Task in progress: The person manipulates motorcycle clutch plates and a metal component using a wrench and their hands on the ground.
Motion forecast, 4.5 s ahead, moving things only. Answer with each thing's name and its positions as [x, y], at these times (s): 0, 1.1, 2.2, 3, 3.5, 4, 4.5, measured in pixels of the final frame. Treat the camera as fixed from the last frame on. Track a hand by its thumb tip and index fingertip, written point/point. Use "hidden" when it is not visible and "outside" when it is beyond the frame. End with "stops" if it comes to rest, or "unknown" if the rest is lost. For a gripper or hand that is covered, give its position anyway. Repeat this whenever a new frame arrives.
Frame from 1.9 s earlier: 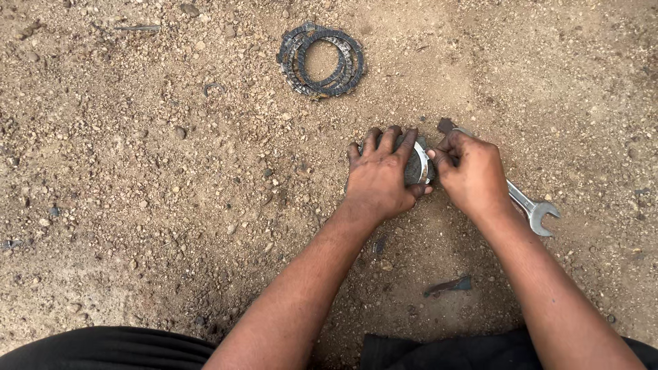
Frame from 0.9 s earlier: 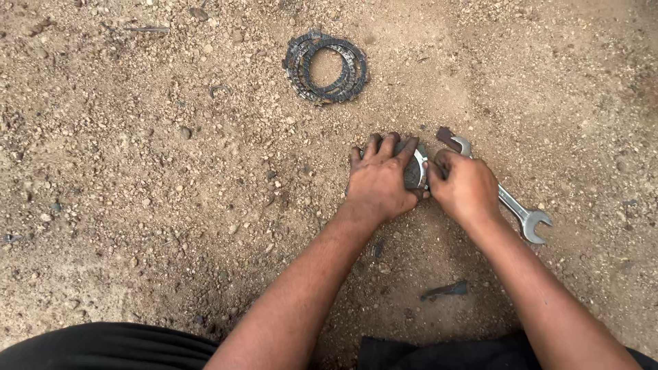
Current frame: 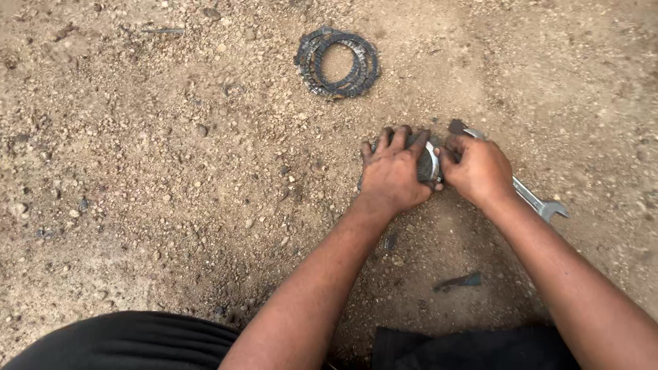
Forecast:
right hand: [439, 160]/[447, 153] [442, 156]/[445, 151] [441, 159]/[444, 147] [441, 162]/[437, 148] stops

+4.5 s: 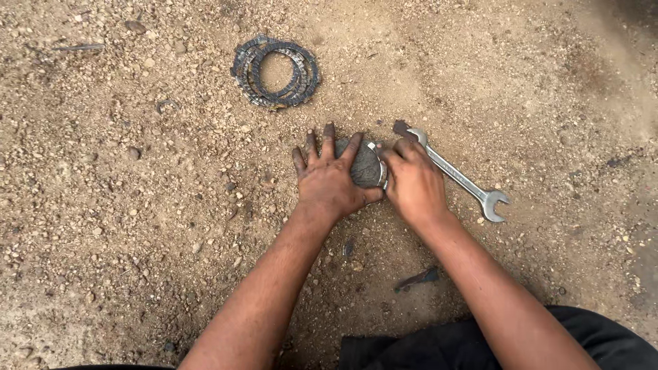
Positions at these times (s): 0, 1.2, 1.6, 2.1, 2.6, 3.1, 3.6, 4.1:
right hand: [394, 169]/[383, 150] [405, 179]/[383, 154] [404, 183]/[382, 155] [400, 178]/[381, 150] [401, 169]/[377, 141] [406, 182]/[377, 151] [429, 202]/[392, 174] [410, 188]/[386, 158]

